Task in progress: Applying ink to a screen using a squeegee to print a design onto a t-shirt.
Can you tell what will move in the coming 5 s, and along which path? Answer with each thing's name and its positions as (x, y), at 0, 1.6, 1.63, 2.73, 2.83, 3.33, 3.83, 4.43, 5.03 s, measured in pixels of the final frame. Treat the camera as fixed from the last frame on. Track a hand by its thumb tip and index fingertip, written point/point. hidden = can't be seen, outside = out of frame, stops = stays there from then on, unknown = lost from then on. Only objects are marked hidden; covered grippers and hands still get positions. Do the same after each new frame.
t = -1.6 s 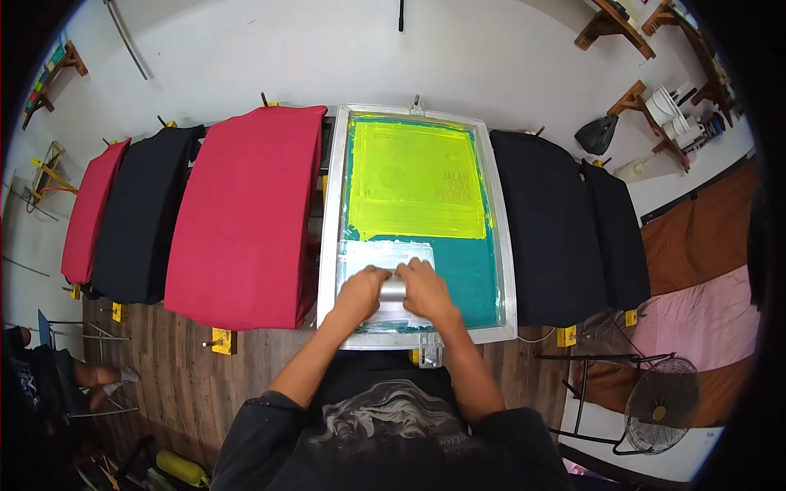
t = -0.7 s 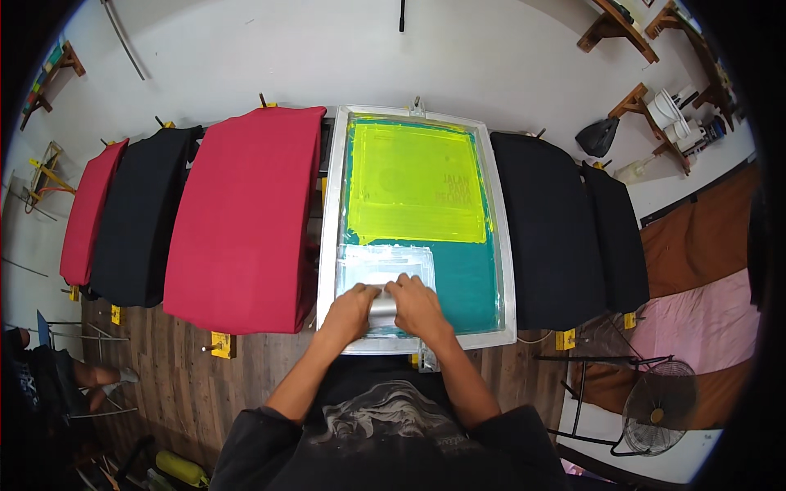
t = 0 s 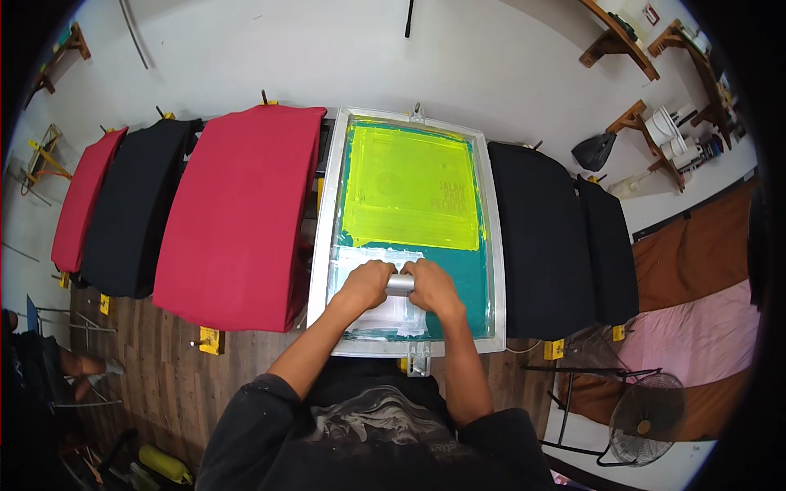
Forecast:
metal-handled squeegee: (399, 284) (382, 270) (382, 272) (380, 341) (382, 332) stops
left hand: (380, 287)/(391, 278) (361, 276)/(375, 266) (361, 279)/(375, 267) (360, 347)/(376, 324) (360, 340)/(378, 318) (361, 343)/(378, 317) (359, 336)/(377, 311) (358, 339)/(376, 315) (359, 341)/(377, 317)
right hand: (416, 289)/(406, 275) (399, 278)/(393, 267) (398, 280)/(392, 268) (399, 350)/(387, 328) (402, 340)/(389, 320) (401, 343)/(390, 320) (396, 335)/(387, 313) (395, 341)/(388, 319) (397, 343)/(388, 319)

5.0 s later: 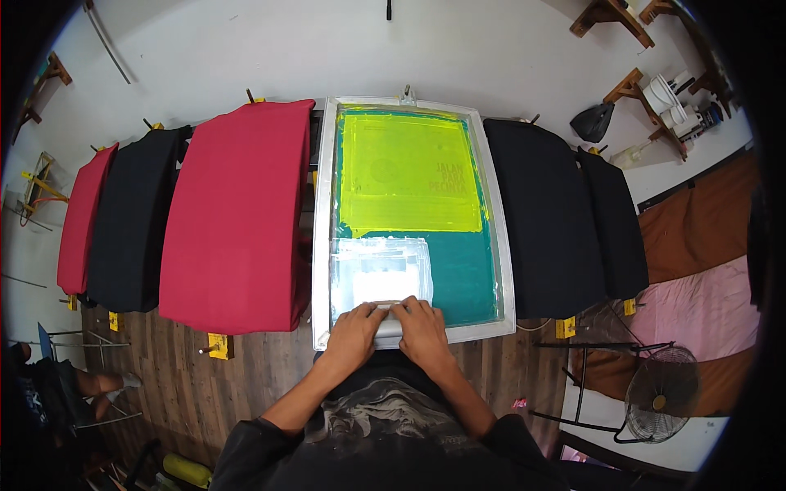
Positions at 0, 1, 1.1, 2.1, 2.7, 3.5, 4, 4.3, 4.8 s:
metal-handled squeegee: (388, 323) (389, 327) (390, 321) (389, 319) (390, 318) (393, 320) (389, 272) (391, 316) (389, 284)
left hand: (368, 333)/(384, 308) (367, 339)/(384, 311) (368, 335)/(385, 308) (367, 329)/(384, 302) (370, 324)/(383, 302) (372, 325)/(384, 304) (370, 277)/(384, 264) (372, 321)/(385, 304) (369, 292)/(385, 274)
right hand: (406, 332)/(396, 309) (408, 336)/(396, 314) (408, 332)/(397, 310) (407, 326)/(395, 305) (408, 327)/(395, 303) (410, 327)/(398, 306) (406, 276)/(397, 263) (409, 321)/(399, 304) (410, 290)/(397, 273)

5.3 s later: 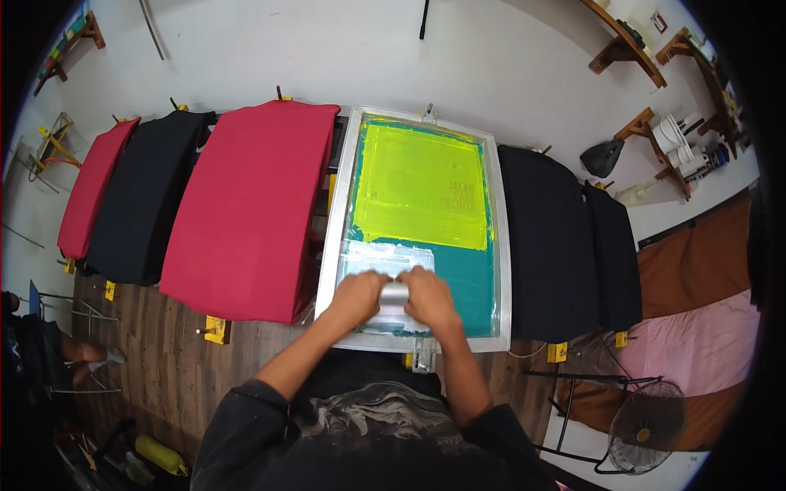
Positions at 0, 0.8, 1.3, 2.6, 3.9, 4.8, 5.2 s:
metal-handled squeegee: (393, 293) (396, 328) (386, 285) (406, 315) (394, 276) (400, 308) (399, 312)
left hand: (375, 297)/(389, 285) (376, 331)/(387, 319) (363, 287)/(376, 276) (382, 323)/(392, 315) (376, 281)/(389, 270) (382, 311)/(397, 294) (378, 316)/(394, 298)
right hand: (411, 299)/(401, 284) (410, 334)/(401, 315) (399, 291)/(392, 277) (421, 323)/(413, 313) (411, 285)/(403, 270) (417, 319)/(410, 294) (414, 323)/(407, 298)

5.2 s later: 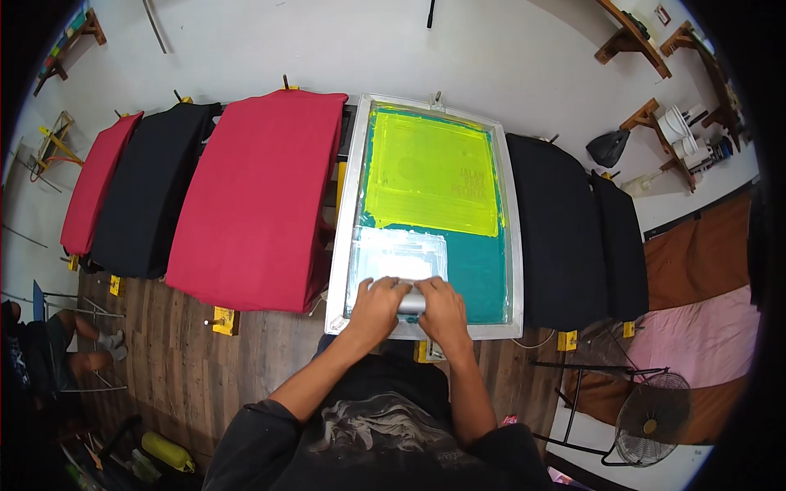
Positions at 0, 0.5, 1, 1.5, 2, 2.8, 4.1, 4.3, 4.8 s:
metal-handled squeegee: (411, 300) (403, 315) (398, 307) (393, 305) (394, 311) (407, 301) (406, 309) (405, 320) (404, 321)
left hand: (390, 303)/(406, 285) (382, 319)/(398, 301) (379, 315)/(398, 290) (371, 320)/(394, 291) (373, 327)/(392, 297) (386, 317)/(406, 289) (384, 325)/(403, 298) (382, 333)/(402, 306) (381, 339)/(402, 309)
right hand: (426, 310)/(419, 285) (419, 322)/(410, 298) (416, 312)/(409, 292) (409, 310)/(405, 293) (410, 318)/(406, 299) (424, 323)/(415, 291) (423, 330)/(414, 298) (422, 335)/(413, 304) (423, 340)/(412, 308)

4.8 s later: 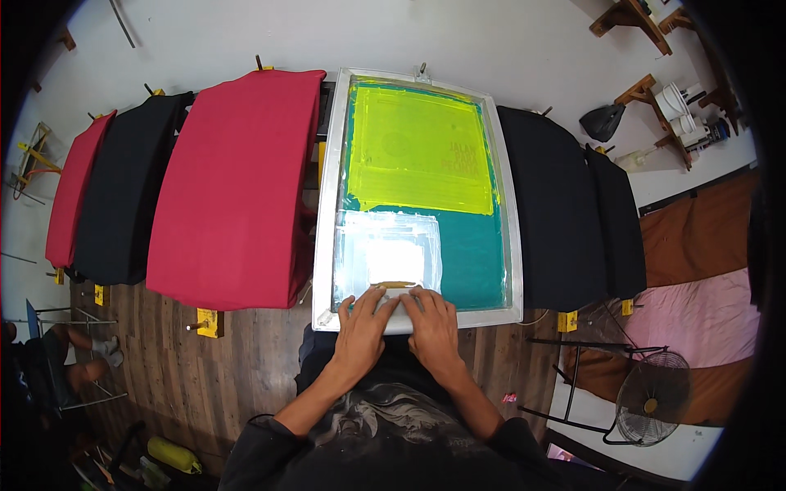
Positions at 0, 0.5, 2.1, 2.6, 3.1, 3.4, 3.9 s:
metal-handled squeegee: (397, 311) (401, 285) (406, 300) (394, 290) (390, 254) (390, 305) (394, 268)
left hand: (374, 331)/(394, 297) (375, 299)/(396, 269) (381, 310)/(394, 294) (371, 297)/(390, 272) (366, 264)/(387, 244) (366, 311)/(384, 286) (372, 275)/(390, 255)
right hand: (418, 329)/(405, 296) (420, 297)/(405, 270) (422, 309)/(412, 292) (414, 297)/(403, 276) (409, 260)/(401, 245) (407, 308)/(400, 289) (414, 273)/(405, 255)

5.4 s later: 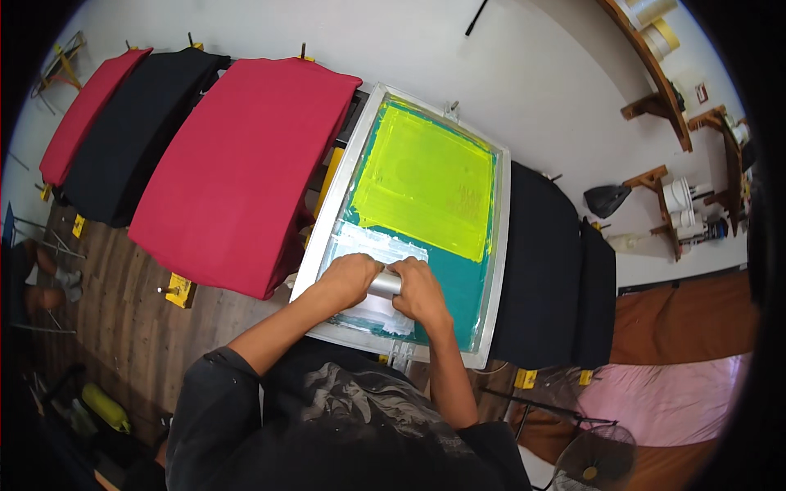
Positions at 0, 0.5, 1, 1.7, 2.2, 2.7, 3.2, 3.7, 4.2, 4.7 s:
metal-handled squeegee: (386, 284) (377, 304) (362, 326) (359, 320) (357, 303) (395, 258) (378, 322) (374, 303) (392, 260) (374, 315)
left hand: (360, 283)/(373, 274) (353, 306)/(375, 293) (341, 323)/(362, 308) (337, 327)/(360, 306) (336, 310)/(356, 288) (372, 264)/(385, 252) (355, 328)/(370, 312) (348, 306)/(369, 288) (366, 268)/(379, 259) (349, 319)/(370, 302)
right hand: (399, 293)/(392, 271) (393, 317)/(385, 295) (377, 340)/(374, 316) (377, 334)/(374, 310) (374, 314)/(370, 293) (410, 276)/(403, 259) (398, 329)/(389, 313) (389, 313)/(383, 288) (410, 278)/(399, 259) (391, 326)/(385, 308)

